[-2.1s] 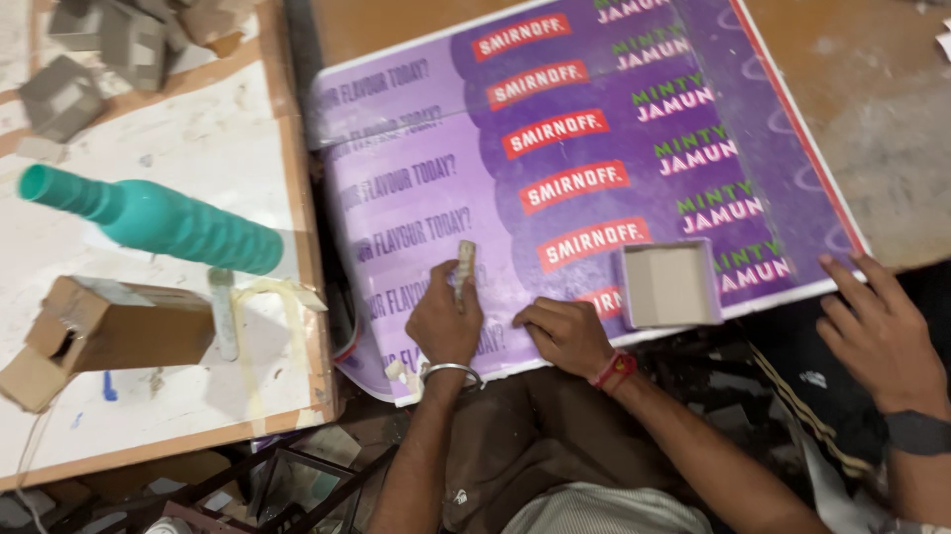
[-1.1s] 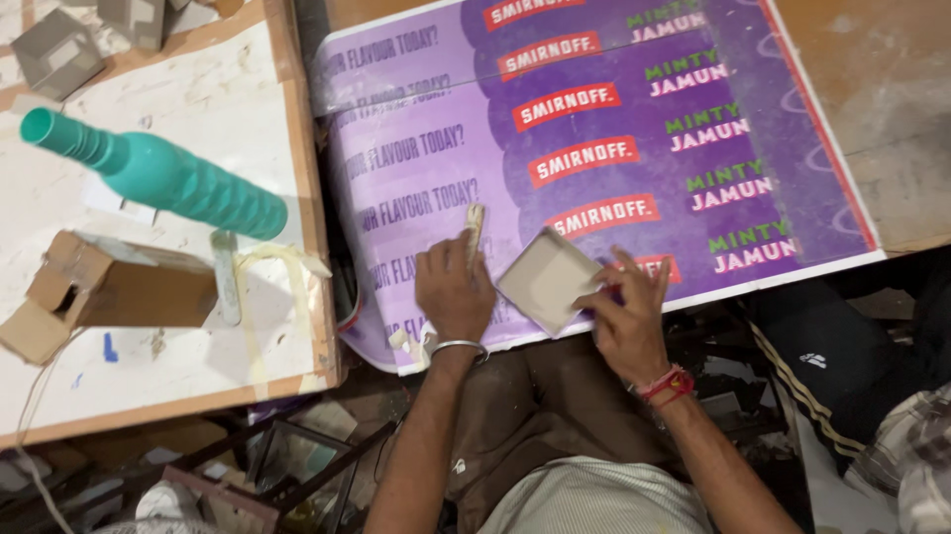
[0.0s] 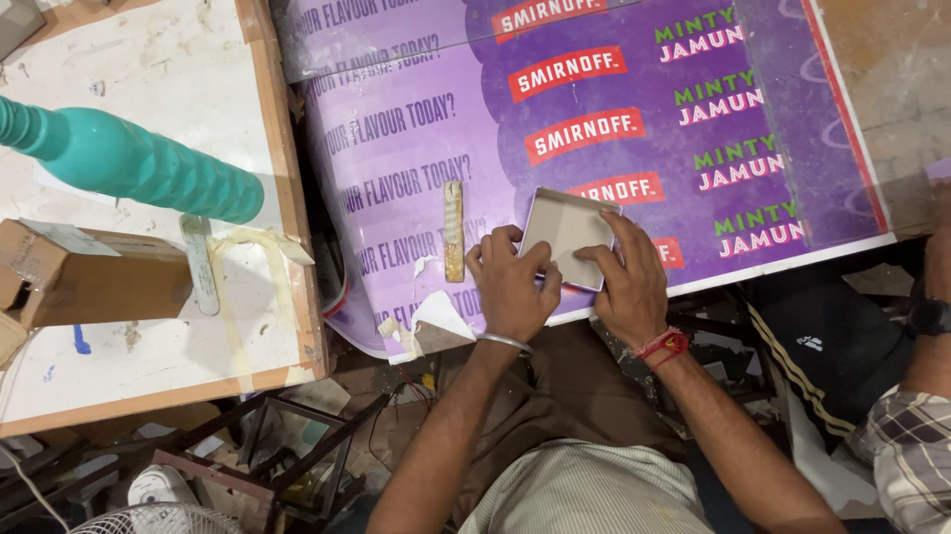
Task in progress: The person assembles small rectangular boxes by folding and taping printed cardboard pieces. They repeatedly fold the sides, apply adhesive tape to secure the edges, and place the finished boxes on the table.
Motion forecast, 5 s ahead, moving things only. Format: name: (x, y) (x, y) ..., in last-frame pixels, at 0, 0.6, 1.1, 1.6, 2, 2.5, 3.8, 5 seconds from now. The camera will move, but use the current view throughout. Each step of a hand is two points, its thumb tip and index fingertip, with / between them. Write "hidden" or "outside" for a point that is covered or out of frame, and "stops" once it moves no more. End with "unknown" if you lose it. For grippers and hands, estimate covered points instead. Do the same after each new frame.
small purple cardboard box tray: (569, 240) (569, 241) (568, 243) (564, 247) (570, 246) (563, 243) (560, 250) (569, 261)
flat tape-wrapped creasing tool: (453, 231) (453, 231) (453, 231) (453, 231) (453, 231) (474, 234) (522, 262) (558, 282)
left hand: (560, 269)/(548, 262) (551, 294)/(574, 264) (553, 297)/(573, 271) (561, 300)/(580, 277) (551, 291)/(550, 273) (465, 251)/(460, 233) (523, 268)/(518, 256) (563, 307)/(564, 283)
right hand: (611, 272)/(585, 251) (608, 274)/(592, 254) (607, 276)/(589, 255) (608, 286)/(589, 267) (624, 260)/(640, 223) (595, 240)/(610, 190) (559, 272)/(609, 234) (562, 279)/(605, 240)

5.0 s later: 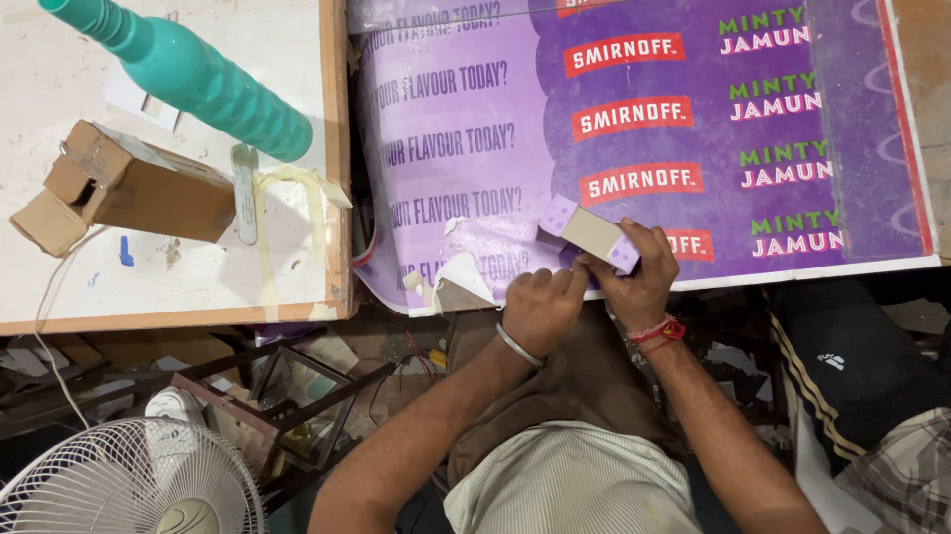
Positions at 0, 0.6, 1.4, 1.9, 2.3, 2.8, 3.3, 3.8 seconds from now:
flat tape-wrapped creasing tool: (572, 263) (574, 279) (576, 303) (542, 274) (551, 262) (558, 261) (559, 250) (557, 235)
left hand: (573, 288)/(578, 264) (591, 305)/(587, 287) (577, 312)/(570, 296) (550, 281)/(538, 271) (560, 268)/(547, 249) (565, 265)/(553, 247) (565, 254)/(558, 233) (567, 260)/(572, 243)
right hand: (577, 259)/(626, 223) (613, 249)/(638, 227) (616, 255)/(647, 223) (599, 285)/(628, 231) (599, 278)/(615, 239) (603, 274)/(610, 244) (598, 276)/(614, 249) (595, 281)/(616, 246)

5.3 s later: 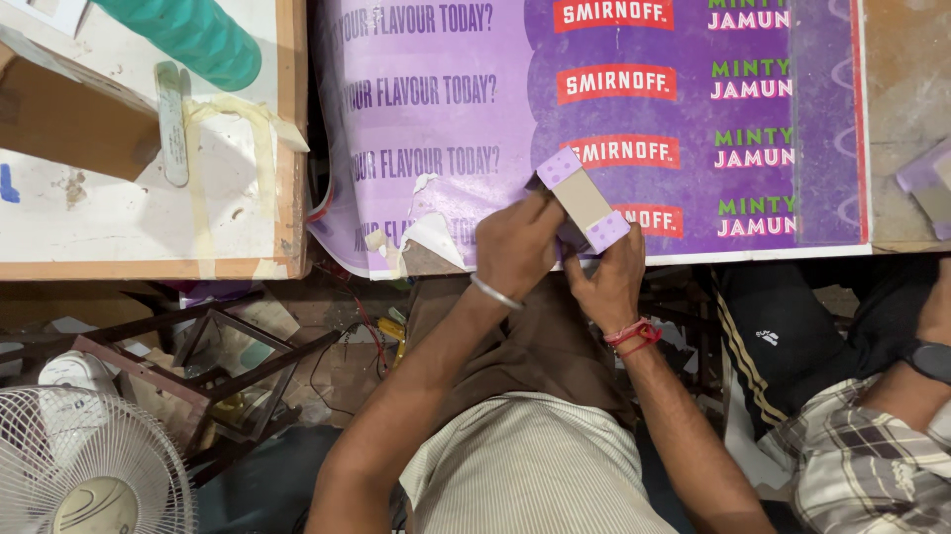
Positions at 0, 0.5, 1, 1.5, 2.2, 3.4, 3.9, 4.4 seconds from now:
small purple cardboard box tray: (581, 202) (583, 205) (574, 212) (572, 205) (564, 213) (577, 223) (585, 224) (574, 231)
flat tape-wrapped creasing tool: hidden (546, 223) (554, 248) (538, 236) (520, 252) hidden hidden (532, 233)
left hand: (553, 223)/(561, 201) (533, 247)/(540, 206) (547, 264)/(562, 227) (539, 243)/(540, 217) (531, 255)/(530, 220) (568, 269)/(573, 241) (546, 273)/(553, 246) (532, 262)/(535, 242)
right hand: (567, 248)/(595, 219) (560, 252)/(588, 222) (558, 263)/(582, 228) (556, 260)/(587, 226) (585, 267)/(653, 185) (590, 261)/(603, 237) (592, 262)/(608, 241) (586, 271)/(607, 247)

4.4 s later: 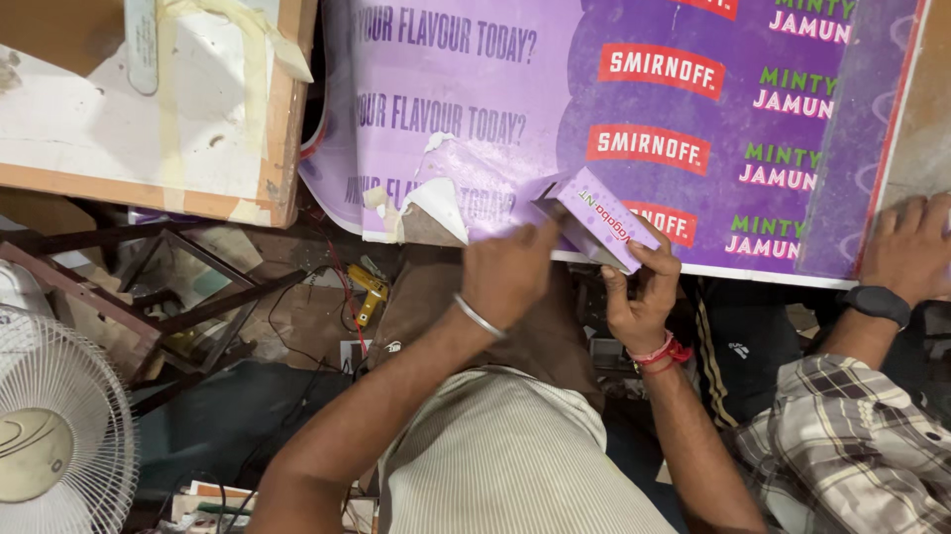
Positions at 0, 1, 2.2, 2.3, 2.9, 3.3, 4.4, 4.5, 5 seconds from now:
small purple cardboard box tray: (599, 221) (605, 204) (593, 180) (586, 184) (530, 314) hidden hidden hidden hidden
small purple cardboard box tray: hidden hidden (743, 156) (743, 156) (743, 156) (739, 142) (709, 140) (751, 146) (761, 112)
flat tape-wrapped creasing tool: (556, 217) (557, 280) (468, 155) (468, 158) (465, 151) (457, 151) (489, 160) stops
left hand: (550, 247)/(557, 226) (563, 290)/(579, 257) (477, 170)/(462, 130) (478, 172)/(463, 134) (473, 166)/(454, 124) (470, 163)/(452, 125) (500, 172)/(490, 129) stops
right hand: (605, 267)/(634, 248) (612, 249)/(642, 230) (638, 199)/(675, 161) (635, 193)/(666, 155) (552, 247)/(526, 231) (703, 133)/(768, 78) (679, 216)/(743, 174) (696, 217)/(744, 181) (647, 188)/(663, 170)

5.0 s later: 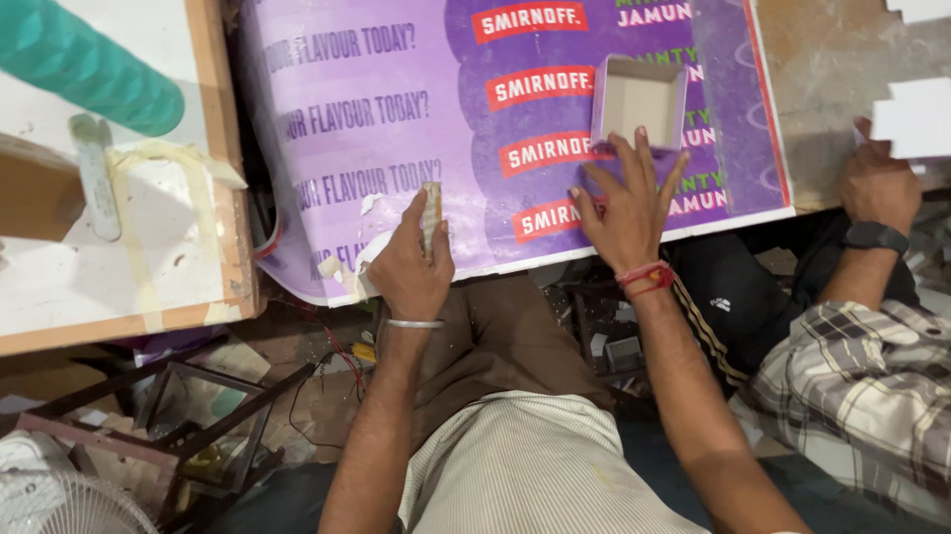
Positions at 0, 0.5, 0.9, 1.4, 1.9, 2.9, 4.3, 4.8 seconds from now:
small purple cardboard box tray: (640, 104) (505, 242) (492, 235) (500, 231) (498, 228) (498, 228) (563, 190) (537, 192)
flat tape-wrapped creasing tool: (431, 214) (424, 192) (429, 214) (429, 214) (429, 214) (429, 214) (491, 221) (527, 230)
left hand: (441, 223)/(421, 191) (431, 212)/(411, 174) (475, 287)/(464, 242) (482, 270)/(485, 227) (482, 284)/(506, 246) (493, 278)/(520, 243) (481, 230)/(496, 195) (506, 238)/(527, 222)
right hand: (574, 193)/(582, 175) (500, 270)/(511, 229) (505, 292)/(518, 221) (508, 273)/(515, 220) (507, 268)/(514, 220) (509, 270)/(514, 221) (553, 158)/(559, 151) (501, 158)/(510, 153)

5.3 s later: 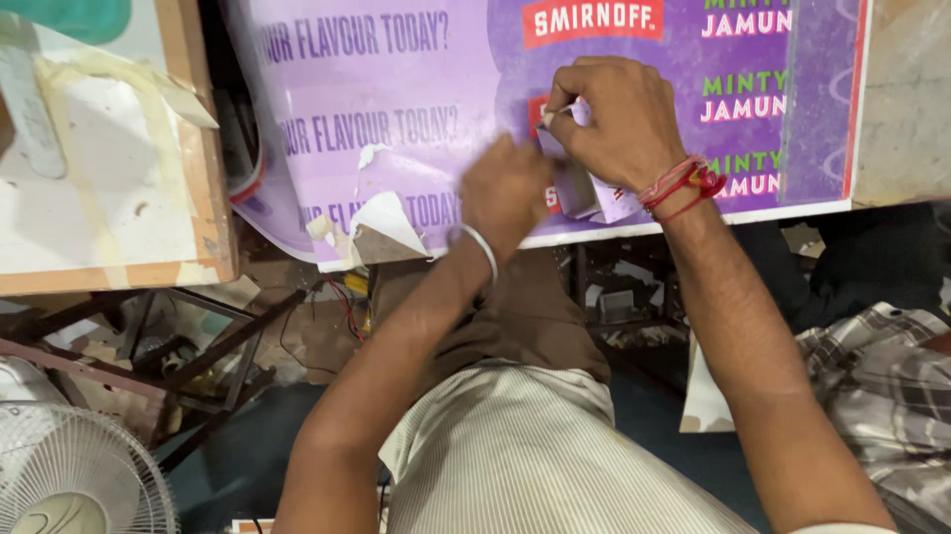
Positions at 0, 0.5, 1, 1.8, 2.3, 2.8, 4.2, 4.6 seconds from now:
small purple cardboard box tray: (585, 166) (590, 161) (588, 157) (588, 159) (628, 212) (622, 207) (626, 207) (631, 224)
flat tape-wrapped creasing tool: hidden hidden hidden (579, 207) (557, 203) (570, 186) (576, 196) (572, 189)
left hand: (538, 192)/(558, 173) (533, 155)/(541, 153) (539, 151)/(536, 139) (554, 223)/(562, 223) (567, 206)/(549, 181) (556, 197)/(557, 191) (562, 216)/(556, 204) (557, 206)/(552, 187)
right hand: (552, 121)/(561, 114) (552, 114)/(561, 107) (553, 116)/(559, 109) (548, 121)/(555, 112) (621, 217)/(630, 220) (620, 232)/(615, 235) (625, 228)/(638, 225) (626, 192)/(647, 149)

